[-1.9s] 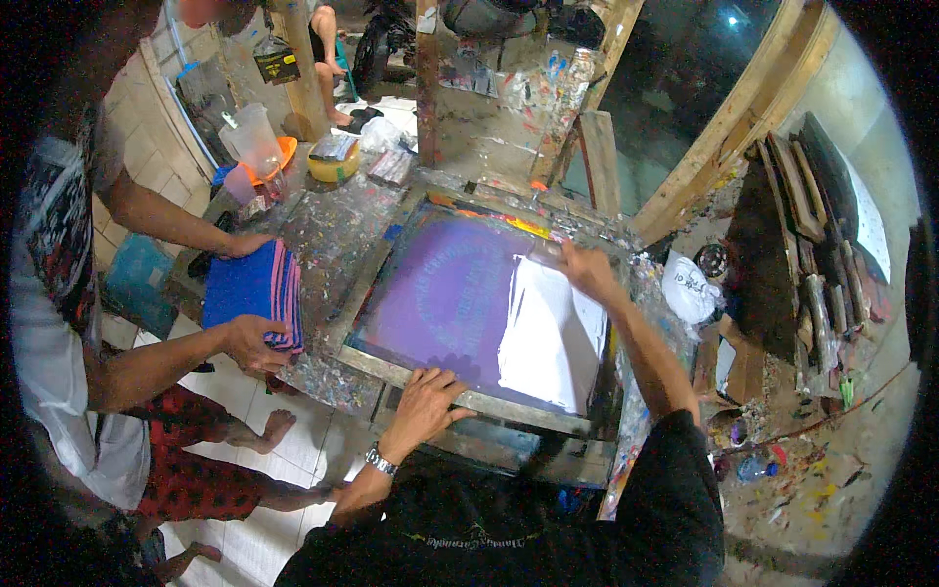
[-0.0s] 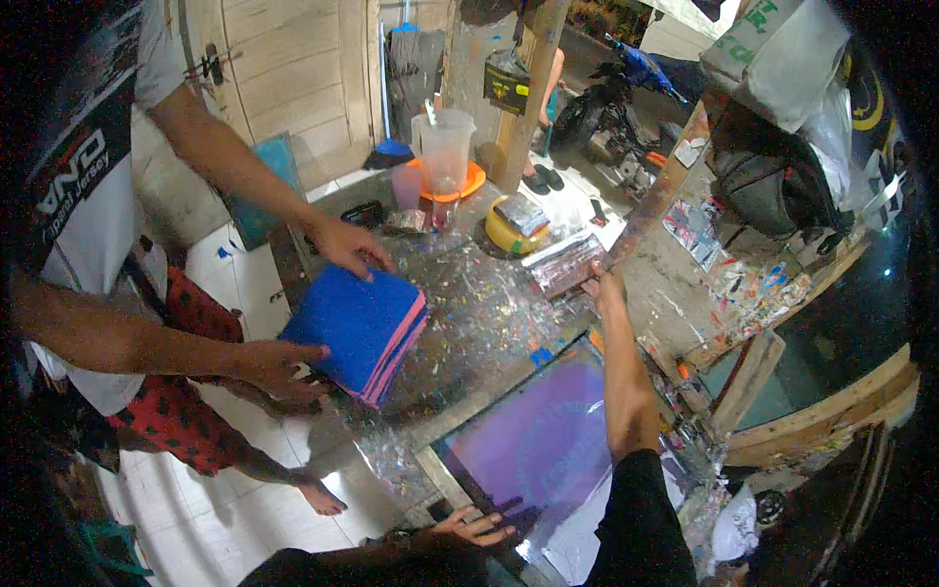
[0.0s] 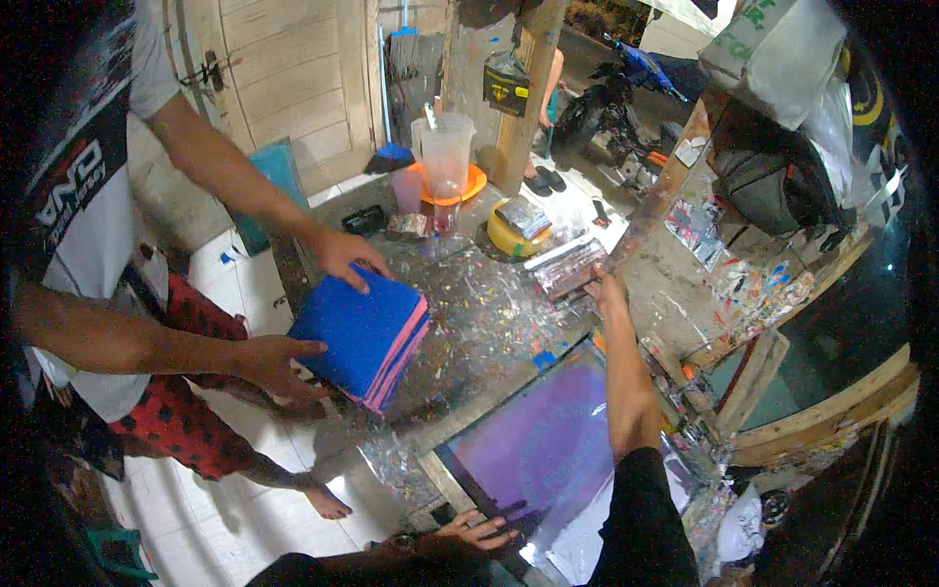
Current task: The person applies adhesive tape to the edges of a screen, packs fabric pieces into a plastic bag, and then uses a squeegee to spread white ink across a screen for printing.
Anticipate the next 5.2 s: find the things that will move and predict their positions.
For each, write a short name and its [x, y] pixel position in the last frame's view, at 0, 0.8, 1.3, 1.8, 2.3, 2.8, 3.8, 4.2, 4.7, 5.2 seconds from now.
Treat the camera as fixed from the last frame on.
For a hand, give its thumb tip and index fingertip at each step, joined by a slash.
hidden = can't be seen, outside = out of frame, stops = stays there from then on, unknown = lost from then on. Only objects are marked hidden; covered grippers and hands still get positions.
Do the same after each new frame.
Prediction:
wooden printing screen with purple mesh: [569, 467] [623, 486] [742, 320] [738, 322] [739, 331] [735, 325] [723, 376] stops
white masking tape roll: hidden hidden outside outside [688, 542] [683, 424] stops
left hand: [487, 547]/[508, 537] [544, 514]/[552, 523] [794, 261]/[815, 232] [795, 248]/[812, 222] [806, 278]/[831, 247] [796, 292]/[828, 256] [726, 408]/[785, 372] [322, 497]/[322, 507] [377, 475]/[371, 466] [370, 370]/[362, 353]
right hand: [591, 265]/[599, 261] outside outside outside [659, 546]/[678, 548] [674, 418]/[681, 419] [662, 466]/[673, 459] [660, 515]/[646, 517] [534, 546]/[537, 539] [528, 572]/[529, 566]

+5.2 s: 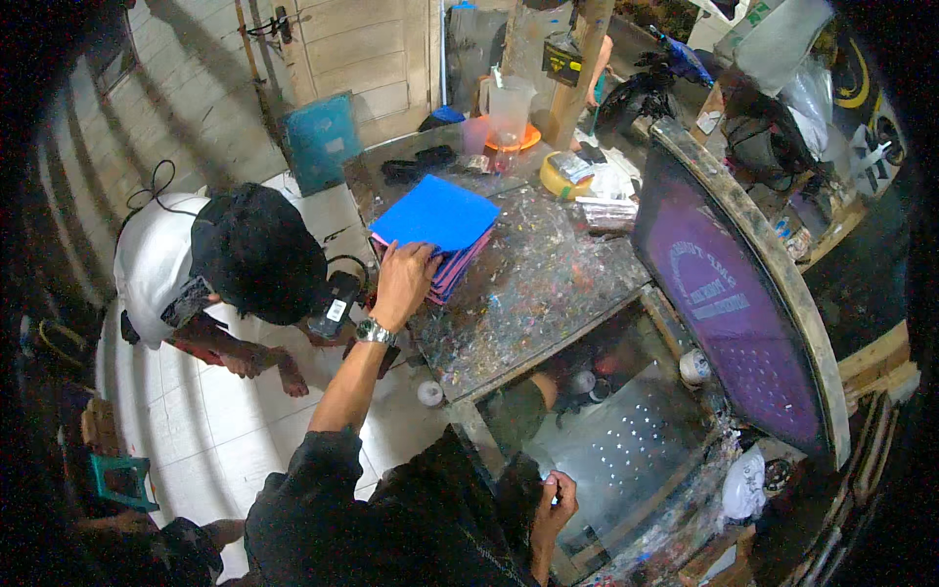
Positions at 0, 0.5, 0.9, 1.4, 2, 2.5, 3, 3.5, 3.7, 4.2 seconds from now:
blue fabric piece: [436, 216] [438, 215] [545, 398] [557, 410] [633, 444] stops
left hand: [436, 262]/[430, 248] [412, 244]/[407, 241] [528, 447]/[539, 430] [518, 421]/[540, 401] [591, 438]/[619, 417] stops
right hand: [552, 479]/[553, 475] [560, 465]/[559, 460] [556, 485]/[558, 479] [579, 531]/[578, 528] outside outside outside outside outside outside

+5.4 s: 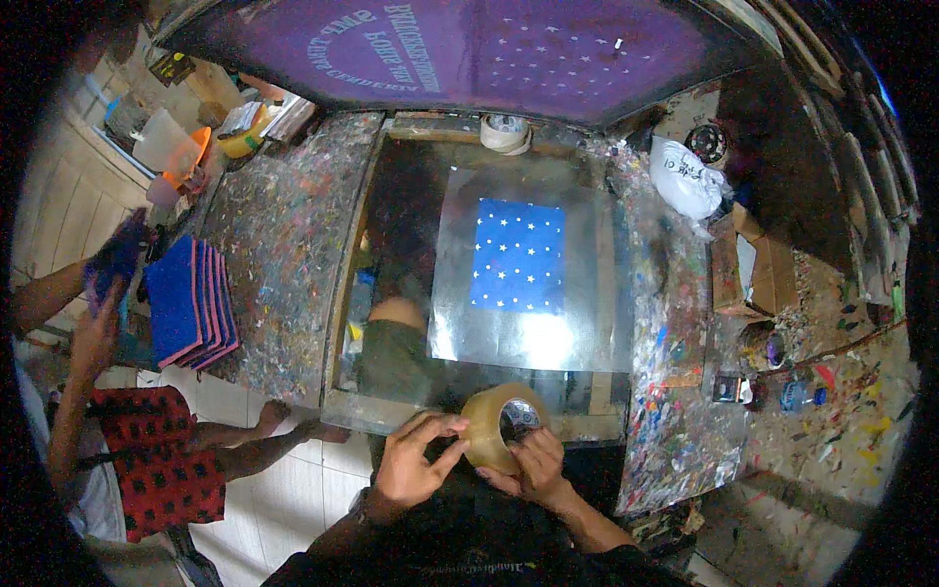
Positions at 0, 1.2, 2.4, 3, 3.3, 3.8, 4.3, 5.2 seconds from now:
brownish clear packing tape roll: [506, 427] [576, 435] [536, 420] stops
strip of clear tape: hidden [427, 470] [656, 139] [723, 261] [672, 305] hidden hidden hidden
left hand: [469, 443]/[464, 425] outside/[296, 577] [570, 81]/[582, 74] [572, 41]/[595, 38] [429, 131]/[459, 124] [289, 379]/[305, 364] [235, 389]/[262, 380] [119, 207]/[118, 201]
right hand: [479, 468]/[509, 450] [528, 504]/[573, 465] [708, 202]/[714, 199] [729, 296]/[737, 295] [678, 324]/[682, 319] [757, 352]/[754, 348] [753, 244]/[743, 241] [749, 250]/[738, 249]

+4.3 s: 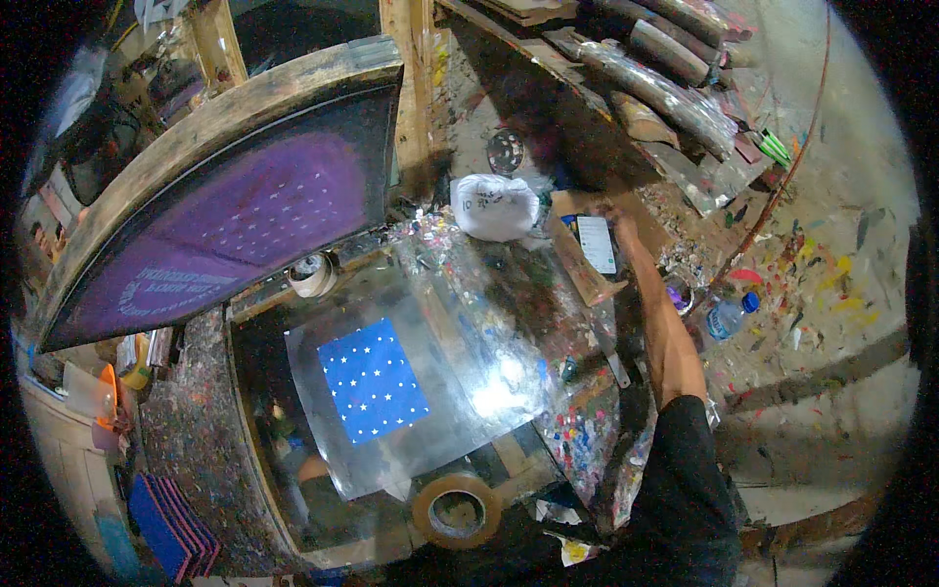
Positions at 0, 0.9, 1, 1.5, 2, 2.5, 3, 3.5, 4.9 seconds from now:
strip of clear tape: hidden hidden hidden hidden [412, 448] [400, 442] [321, 277] [296, 188] [304, 161]
left hand: [239, 578]/[257, 563] [84, 465]/[81, 458] [97, 457]/[92, 451] [251, 543]/[228, 534] [422, 523]/[401, 441] [391, 461]/[389, 433] [294, 294]/[285, 288] [275, 201]/[240, 203] [246, 167]/[176, 110]
right hand: [608, 206]/[598, 211] [611, 212]/[601, 219] [610, 214]/[599, 219] [612, 220]/[604, 222] [441, 485]/[427, 476] [413, 454]/[410, 448] [353, 266]/[358, 250] [325, 181]/[348, 149] [350, 143]/[380, 110]

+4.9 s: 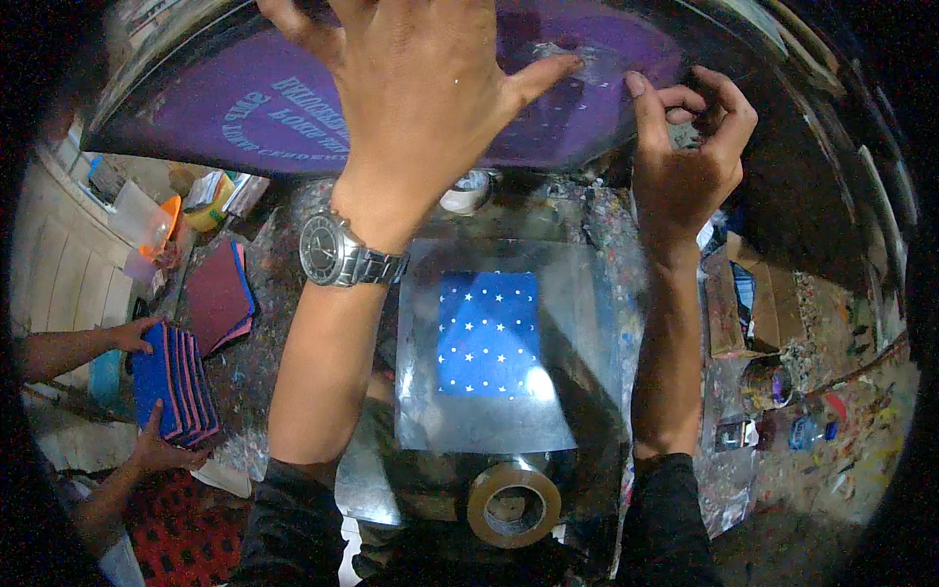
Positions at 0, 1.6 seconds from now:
left hand: [498, 32]/outside [551, 36]/outside
right hand: [641, 81]/[695, 73] [739, 330]/[747, 305]

